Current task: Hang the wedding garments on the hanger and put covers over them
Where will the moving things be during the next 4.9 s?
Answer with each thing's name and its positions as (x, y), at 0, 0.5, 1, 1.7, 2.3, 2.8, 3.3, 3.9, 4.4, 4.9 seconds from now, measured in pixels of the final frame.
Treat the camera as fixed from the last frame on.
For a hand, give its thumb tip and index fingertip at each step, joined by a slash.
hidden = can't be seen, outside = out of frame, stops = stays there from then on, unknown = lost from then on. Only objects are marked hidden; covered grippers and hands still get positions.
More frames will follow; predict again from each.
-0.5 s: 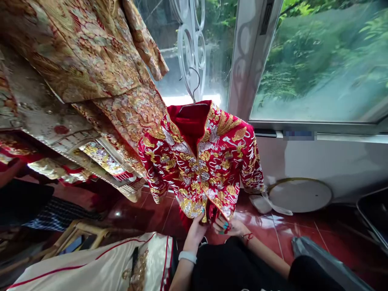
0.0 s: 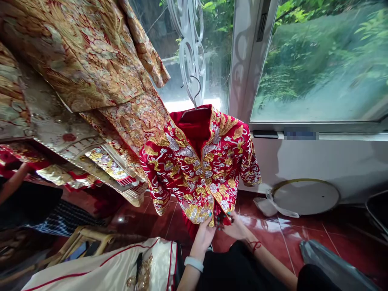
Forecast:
right hand: (225, 214)/(219, 217) (221, 223)/(218, 216) (219, 220)/(215, 217) (218, 218)/(215, 216) (215, 214)/(211, 214) (213, 215)/(213, 215) (220, 219)/(223, 218) (216, 222)/(215, 222) (215, 221)/(213, 222) (212, 220)/(214, 227)

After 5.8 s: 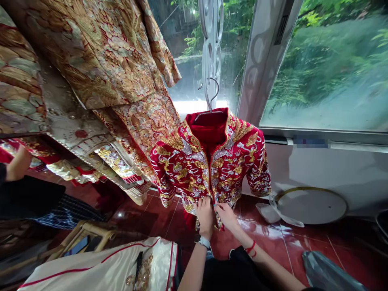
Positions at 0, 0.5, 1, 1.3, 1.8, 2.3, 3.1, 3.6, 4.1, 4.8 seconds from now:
left hand: (210, 205)/(213, 200) (211, 208)/(211, 201) (210, 204)/(211, 200) (209, 191)/(211, 187) (211, 184)/(211, 182) (200, 176)/(202, 175) (190, 132)/(178, 120) (177, 147)/(168, 136) (171, 145)/(156, 140) (160, 177)/(147, 173)
right hand: (215, 207)/(218, 212) (210, 205)/(212, 210) (210, 185)/(211, 192) (211, 186)/(214, 193) (211, 144)/(212, 153) (247, 136)/(255, 125) (253, 119)/(253, 118) (249, 127)/(243, 127) (252, 141)/(247, 129) (254, 153)/(255, 141)

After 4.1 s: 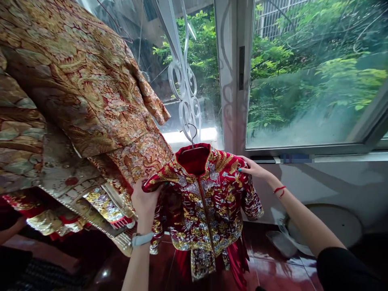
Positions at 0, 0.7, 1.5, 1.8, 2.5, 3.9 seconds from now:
left hand: (163, 182)/(149, 178) (153, 218)/(140, 214) unknown
right hand: (239, 168)/(233, 157) (244, 178)/(244, 166) (249, 181)/(244, 178) (250, 181)/(245, 169) (237, 153)/(239, 155) (231, 195)/(230, 180)

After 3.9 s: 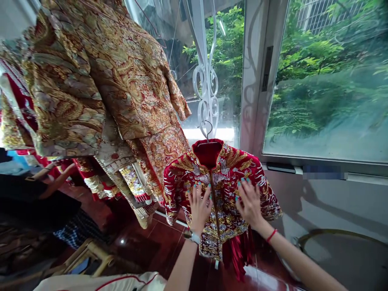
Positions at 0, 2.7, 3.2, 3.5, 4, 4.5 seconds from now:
wooden hanger with black arms: hidden hidden hidden hidden (228, 183) (218, 146)

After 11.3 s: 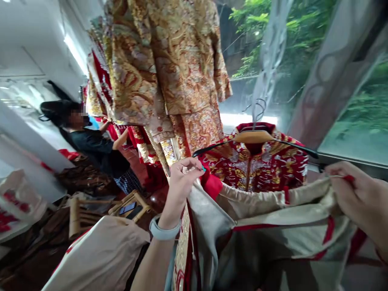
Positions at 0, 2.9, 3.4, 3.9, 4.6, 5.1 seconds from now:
wooden hanger with black arms: (254, 137) (241, 138) (235, 145) (233, 143) (234, 141) (241, 142)
cream skirt with red trim: (261, 238) hidden (248, 201) (247, 205) (245, 211) (241, 211)

